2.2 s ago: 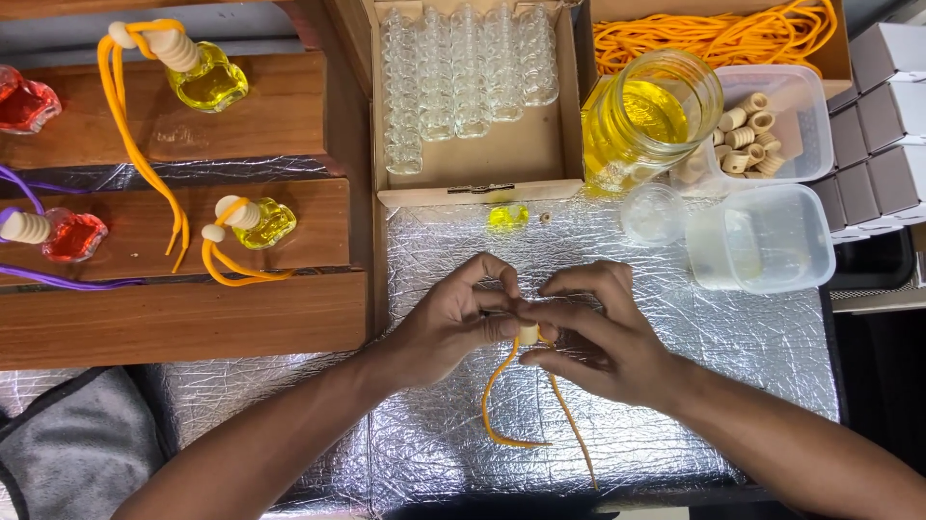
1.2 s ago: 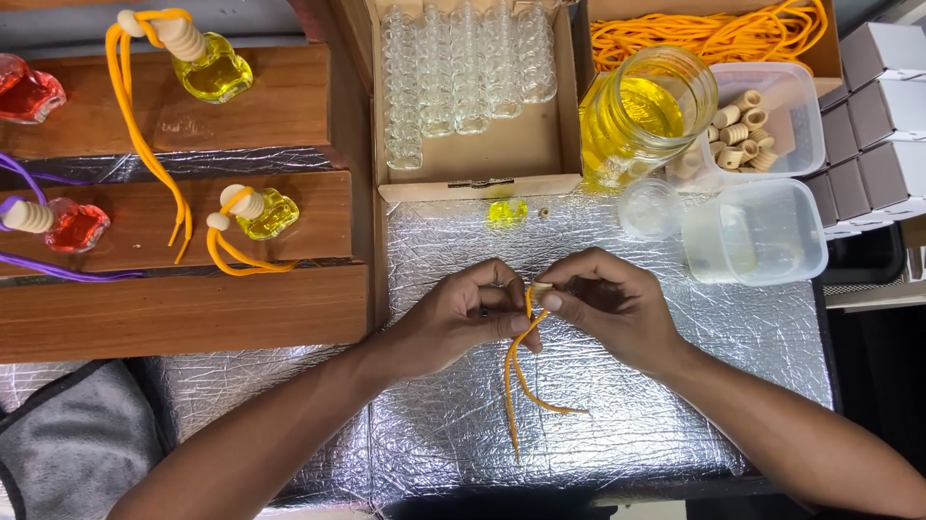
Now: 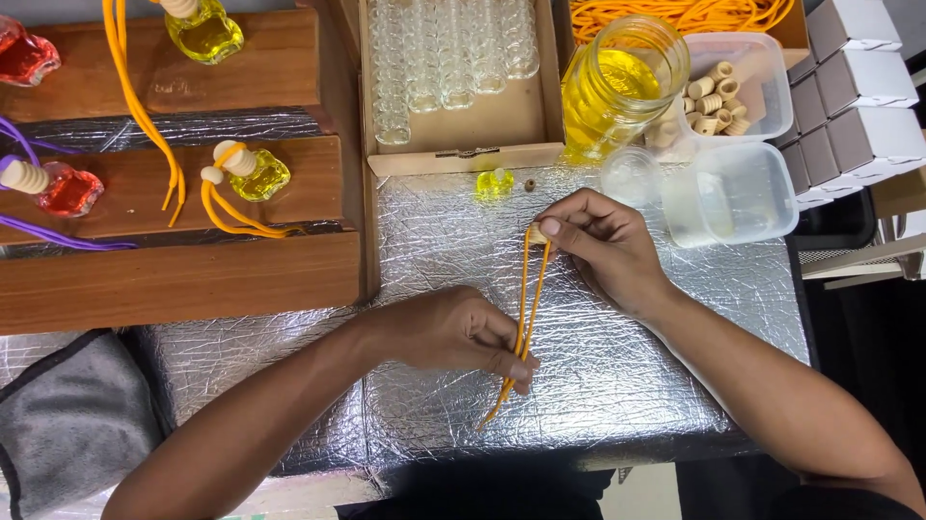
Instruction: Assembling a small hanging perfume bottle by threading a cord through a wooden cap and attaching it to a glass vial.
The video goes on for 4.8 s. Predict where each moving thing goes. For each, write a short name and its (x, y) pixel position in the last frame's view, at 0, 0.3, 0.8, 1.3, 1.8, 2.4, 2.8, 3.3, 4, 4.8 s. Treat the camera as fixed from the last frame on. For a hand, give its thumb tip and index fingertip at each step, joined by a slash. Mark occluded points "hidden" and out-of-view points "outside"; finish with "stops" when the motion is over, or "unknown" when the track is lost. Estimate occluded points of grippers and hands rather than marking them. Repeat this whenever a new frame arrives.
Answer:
wooden bottle cap: (537, 233) (536, 233) (527, 249) (508, 290) (518, 291) (525, 260) (536, 232) (540, 224) (541, 223) (519, 261)
orange cord: (525, 324) (523, 328) (544, 310) (470, 322) (533, 334) (504, 322) (522, 304) (532, 319) (529, 331) (563, 325)
left hand: (528, 378)/(520, 385) (531, 373)/(525, 382) (480, 235)/(492, 233) (499, 259)/(523, 222) (515, 284)/(536, 249) (515, 289)/(521, 265) (534, 314)/(548, 318) (536, 372)/(536, 386) (533, 405)/(527, 413) (503, 268)/(511, 254)
right hand: (544, 226)/(539, 217) (547, 224)/(540, 215) (537, 244)/(528, 234) (516, 293)/(511, 276) (526, 287)/(541, 277) (534, 257)/(546, 252) (547, 226)/(556, 223) (543, 219)/(542, 199) (547, 218)/(549, 200) (530, 260)/(520, 243)

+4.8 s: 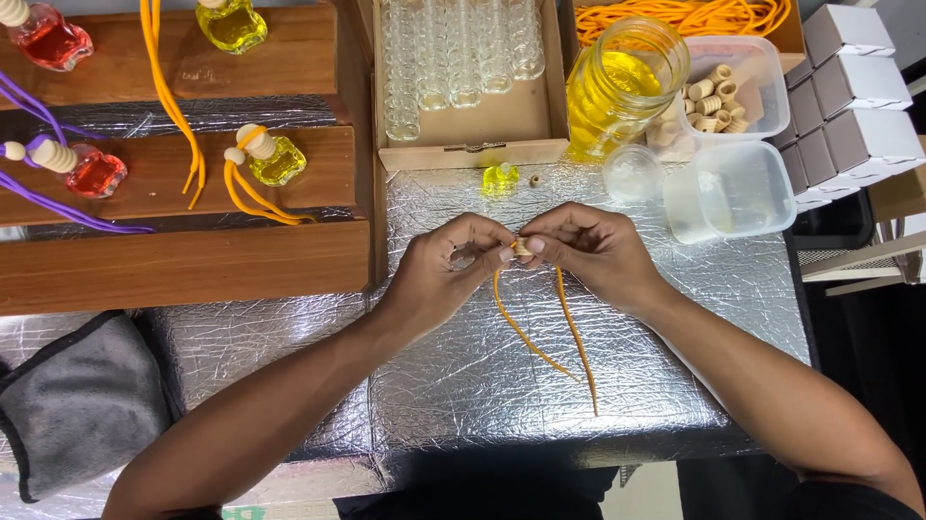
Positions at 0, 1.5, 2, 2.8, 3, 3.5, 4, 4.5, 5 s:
wooden bottle cap: (522, 248) (520, 289) (533, 261) (550, 214) (551, 213) (557, 207) (555, 211) (551, 219) (551, 222)
orange cord: (564, 311) (559, 325) (511, 314) (531, 306) (533, 312) (534, 312) (536, 307) (566, 296) (570, 289)
left hand: (507, 253)/(514, 241) (521, 283)/(535, 249) (523, 286)/(514, 274) (525, 361)/(527, 365) (526, 373)/(526, 377) (518, 395)/(517, 402) (523, 403)/(517, 406) (486, 217)/(474, 195) (508, 203)/(495, 163)
right hand: (533, 247)/(523, 232) (526, 288)/(520, 274) (543, 259)/(535, 248) (556, 210)/(554, 203) (560, 207)/(561, 200) (568, 199)/(566, 195) (565, 204)/(563, 199) (559, 210)/(557, 203) (560, 214)/(554, 205)

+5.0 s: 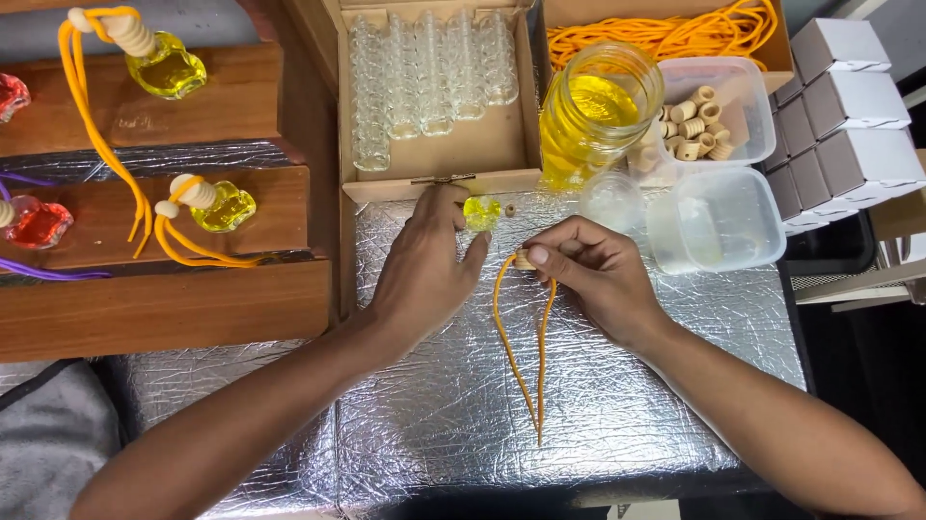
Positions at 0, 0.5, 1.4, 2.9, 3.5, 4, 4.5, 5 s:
orange cord: (544, 332) (547, 331) (543, 307) stops
small glass vial of yellow perfume: (480, 212) (525, 274) (519, 278) (518, 278) (516, 275) (517, 278) (526, 290) (513, 282)
left hand: (479, 239)/(465, 197) (533, 292)/(530, 286) (511, 283)/(515, 266) (516, 277)/(530, 259) (490, 261)/(507, 264) (517, 291)/(519, 260) (517, 284)/(523, 269) (513, 279)/(518, 260)
right hand: (532, 252)/(527, 242) (539, 237)/(535, 230) (540, 252)/(535, 234) (530, 269)/(537, 246) stops

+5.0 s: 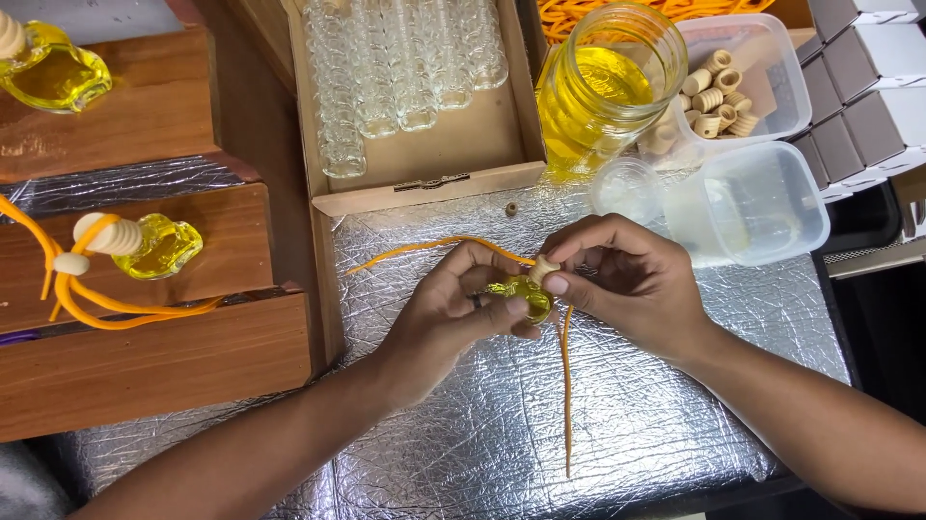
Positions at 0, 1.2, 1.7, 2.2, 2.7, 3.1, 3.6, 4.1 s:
wooden bottle cap: (544, 269) (551, 265) (546, 271) (543, 277) (544, 278) (543, 288) stops
left hand: (526, 302)/(527, 273) (523, 307)/(543, 271) (527, 319)/(527, 270) (509, 295)/(528, 286) (520, 317)/(534, 290) (535, 339)/(527, 287) (534, 331)/(525, 303) (533, 330)/(515, 312)
right hand: (548, 284)/(553, 258) (555, 278)/(550, 238) (551, 281)/(533, 261) (545, 289)/(525, 268) (544, 291)/(523, 271) (543, 305)/(528, 277) (537, 300)/(519, 279) (537, 305)/(520, 283)

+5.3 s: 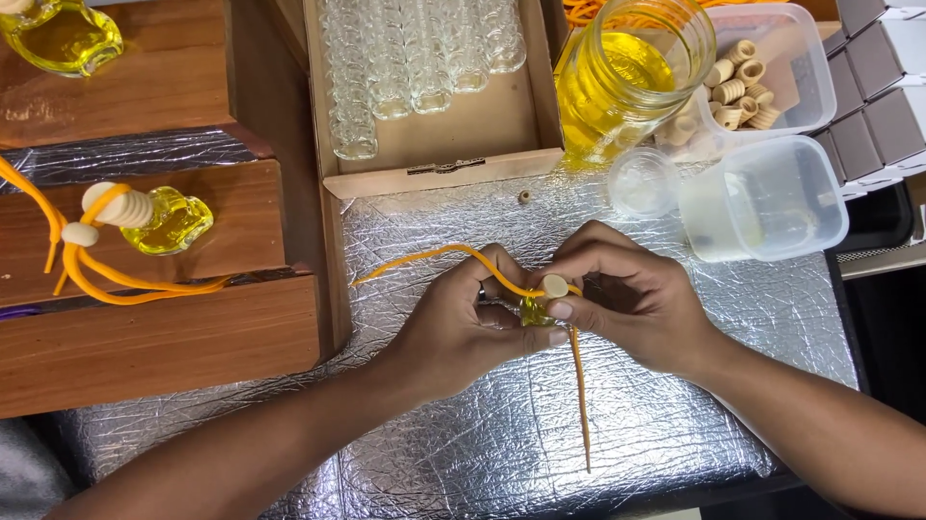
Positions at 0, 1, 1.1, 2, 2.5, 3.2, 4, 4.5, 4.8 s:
wooden bottle cap: (554, 287) (544, 295) (543, 295) (549, 270) (549, 263) stops
orange cord: (574, 341) (571, 345) (571, 345) (576, 280) (580, 277) (501, 257) (502, 266) (570, 274) (591, 273)
small glass vial of yellow perfume: (535, 311) (525, 317) (524, 317) (529, 275) (535, 266) stops
left hand: (552, 332)/(531, 296) (550, 337)/(526, 312) (544, 339)/(519, 312) (544, 328)/(517, 251) (550, 328)/(532, 327) (394, 294)/(407, 298) (428, 337)/(457, 339) (536, 289)/(561, 269) (527, 265)/(534, 263)
right hand: (549, 304)/(538, 277) (540, 313)/(530, 283) (539, 314)/(528, 286) (547, 287)/(537, 248) (550, 286)/(540, 246) (567, 384)/(567, 386) (539, 388)/(536, 376) (599, 290)/(607, 286) (628, 265)/(631, 265)

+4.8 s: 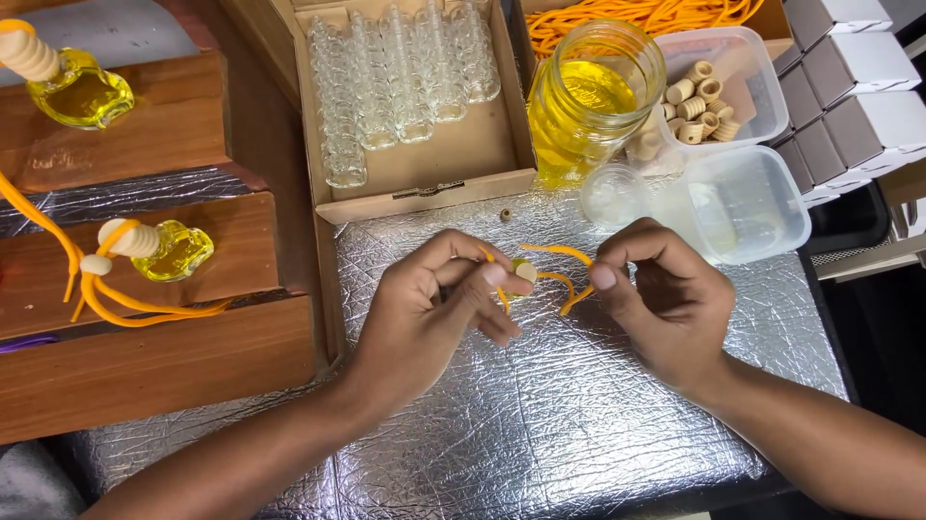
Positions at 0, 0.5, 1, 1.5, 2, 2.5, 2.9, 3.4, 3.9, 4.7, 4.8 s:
orange cord: (561, 280) (523, 294) (531, 313) (532, 331) (511, 322) (527, 302) (535, 311) (526, 305) stops
left hand: (499, 275)/(508, 274) (525, 312)/(525, 307) (527, 333)/(532, 331) (526, 328)/(544, 312) (513, 303)/(529, 302) (518, 308)/(531, 313) (521, 319)/(532, 320) (514, 316)/(525, 318) (513, 324)/(522, 323) stops
right hand: (597, 272)/(600, 272) (530, 328)/(542, 316) (540, 309)/(532, 305) (536, 313)/(531, 310) (561, 285)/(540, 261) (553, 306)/(533, 285) (550, 304)/(540, 293) (551, 299)/(538, 292) (539, 308)/(528, 300) (538, 307)/(529, 294) (534, 307)/(530, 305)

